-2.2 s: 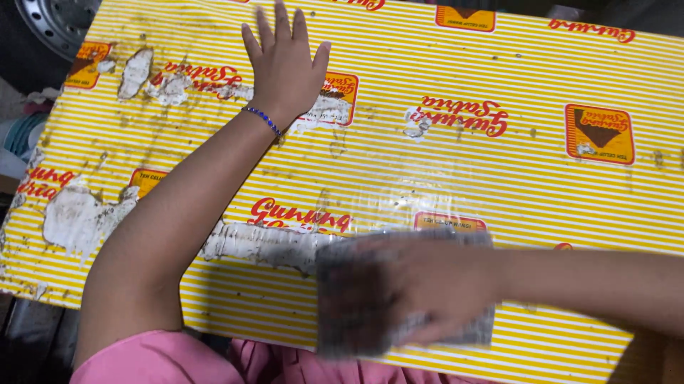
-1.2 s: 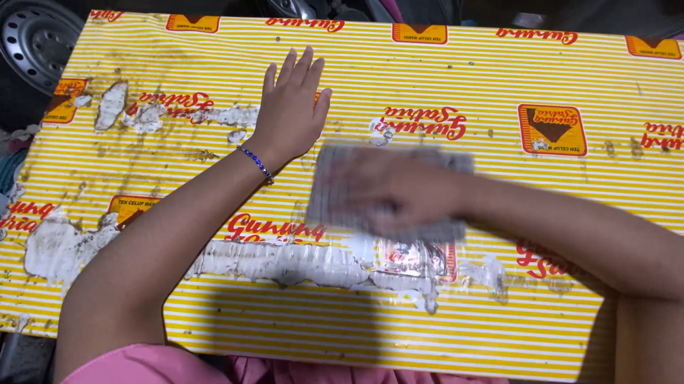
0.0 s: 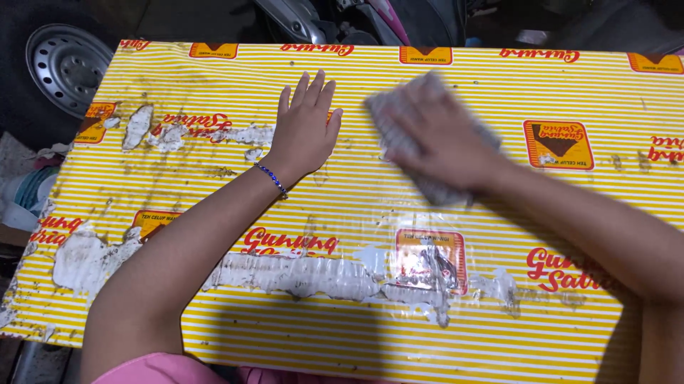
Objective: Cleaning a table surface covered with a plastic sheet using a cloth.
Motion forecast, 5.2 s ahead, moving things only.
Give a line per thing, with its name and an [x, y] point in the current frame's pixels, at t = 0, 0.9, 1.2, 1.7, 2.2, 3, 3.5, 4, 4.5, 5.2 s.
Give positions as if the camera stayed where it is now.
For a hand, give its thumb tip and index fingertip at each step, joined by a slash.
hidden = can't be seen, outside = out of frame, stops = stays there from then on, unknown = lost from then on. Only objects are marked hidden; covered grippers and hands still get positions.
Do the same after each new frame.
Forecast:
gray striped cloth: [431, 139] [410, 168] [393, 287] [421, 149] [393, 181] [389, 210] [390, 211] [416, 145] [388, 286] [398, 185]
right hand: [389, 167]/[378, 112] [382, 200]/[361, 147] [394, 332]/[340, 322] [396, 171]/[371, 131] [388, 211]/[349, 186] [380, 243]/[349, 209] [373, 251]/[342, 198] [389, 170]/[369, 129] [380, 319]/[330, 294] [376, 216]/[352, 169]

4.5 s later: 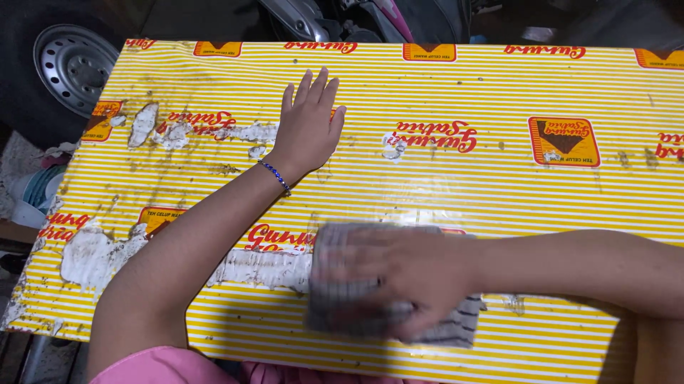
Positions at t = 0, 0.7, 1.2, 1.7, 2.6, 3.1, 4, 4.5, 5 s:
gray striped cloth: [392, 284] [402, 182] [412, 157] [392, 282] [397, 300] [434, 118] [429, 120] [390, 255] [415, 175]
right hand: [384, 316]/[334, 292] [380, 214]/[356, 166] [387, 188]/[361, 148] [389, 329]/[335, 304] [400, 339]/[354, 311] [404, 132]/[390, 94] [399, 140]/[389, 99] [384, 299]/[339, 278] [383, 207]/[375, 177]

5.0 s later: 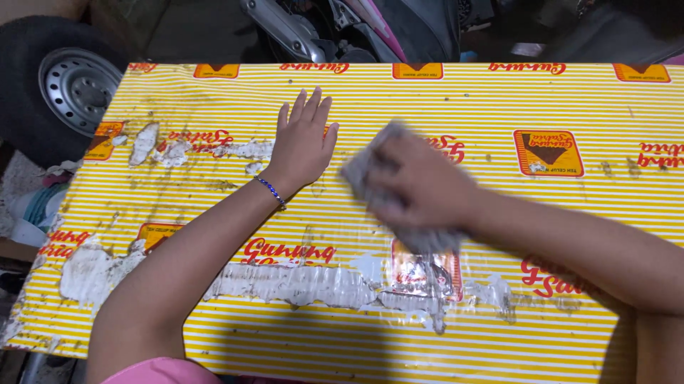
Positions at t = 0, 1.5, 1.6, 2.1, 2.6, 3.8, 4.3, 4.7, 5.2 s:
gray striped cloth: [407, 188] [416, 151] [407, 177] [397, 184] [381, 274] [390, 200] [383, 298] [415, 146] [386, 294]
right hand: [377, 219]/[369, 190] [384, 167]/[372, 132] [377, 196]/[362, 161] [380, 209]/[355, 177] [381, 317]/[330, 283] [376, 240]/[340, 212] [385, 345]/[328, 319] [387, 168]/[369, 130] [385, 348]/[340, 333]

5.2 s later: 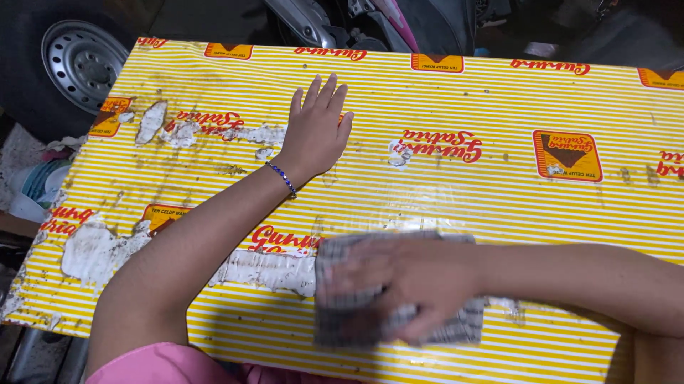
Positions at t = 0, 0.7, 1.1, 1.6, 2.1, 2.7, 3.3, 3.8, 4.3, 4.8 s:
gray striped cloth: [398, 289] [392, 287] [432, 142] [395, 299] [440, 133] [397, 199] [391, 291] [435, 136] [388, 250] [421, 166]
right hand: [395, 342]/[350, 326] [389, 336]/[348, 322] [396, 166]/[379, 137] [391, 346]/[342, 330] [406, 146]/[396, 104] [388, 234]/[352, 205] [386, 332]/[347, 323] [397, 157]/[383, 109] [385, 299]/[339, 278] [385, 194]/[367, 153]

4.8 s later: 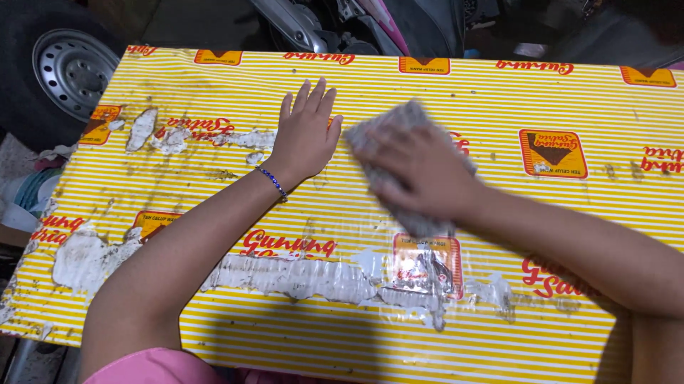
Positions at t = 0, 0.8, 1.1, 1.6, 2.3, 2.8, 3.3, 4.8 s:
gray striped cloth: [410, 167] [413, 162] [379, 291] [434, 132] [406, 149] [376, 269] [434, 126] [385, 207]
right hand: [376, 195]/[358, 156] [375, 184]/[358, 134] [383, 356]/[335, 341] [390, 145]/[382, 104] [381, 178]/[362, 146] [368, 306]/[322, 288] [393, 143]/[381, 108] [368, 243]/[341, 210]

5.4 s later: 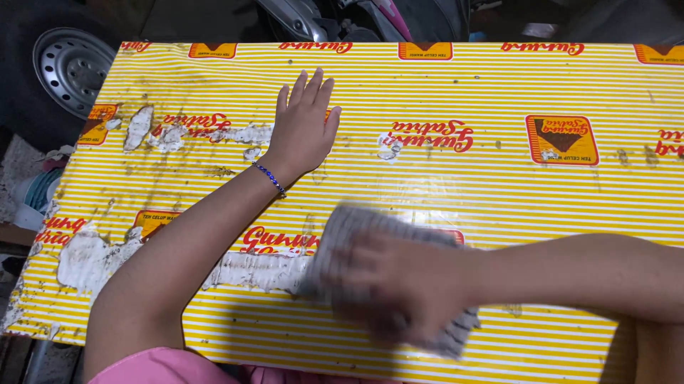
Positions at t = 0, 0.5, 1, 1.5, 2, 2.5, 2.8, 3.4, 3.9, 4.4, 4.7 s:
gray striped cloth: [390, 278] [442, 111] [386, 281] [437, 121] [385, 214] [397, 180] [382, 257] [393, 193] [438, 110] [389, 299] [423, 129]
left hand: [336, 112]/[327, 80] [337, 111]/[328, 80] [335, 111]/[326, 80] [338, 111]/[328, 80] [335, 111]/[325, 80] [335, 112]/[326, 81] [335, 112]/[326, 80] [337, 113]/[328, 82] [337, 113]/[328, 82] [337, 112]/[328, 81] [343, 113]/[346, 90]
right hand: [384, 329]/[349, 302] [405, 126]/[398, 87] [388, 336]/[333, 322] [399, 145]/[384, 100] [375, 257]/[337, 233] [371, 220]/[342, 173] [378, 307]/[332, 292] [378, 239]/[343, 195] [409, 130]/[403, 89] [398, 342]/[340, 325] [403, 158]/[385, 106]

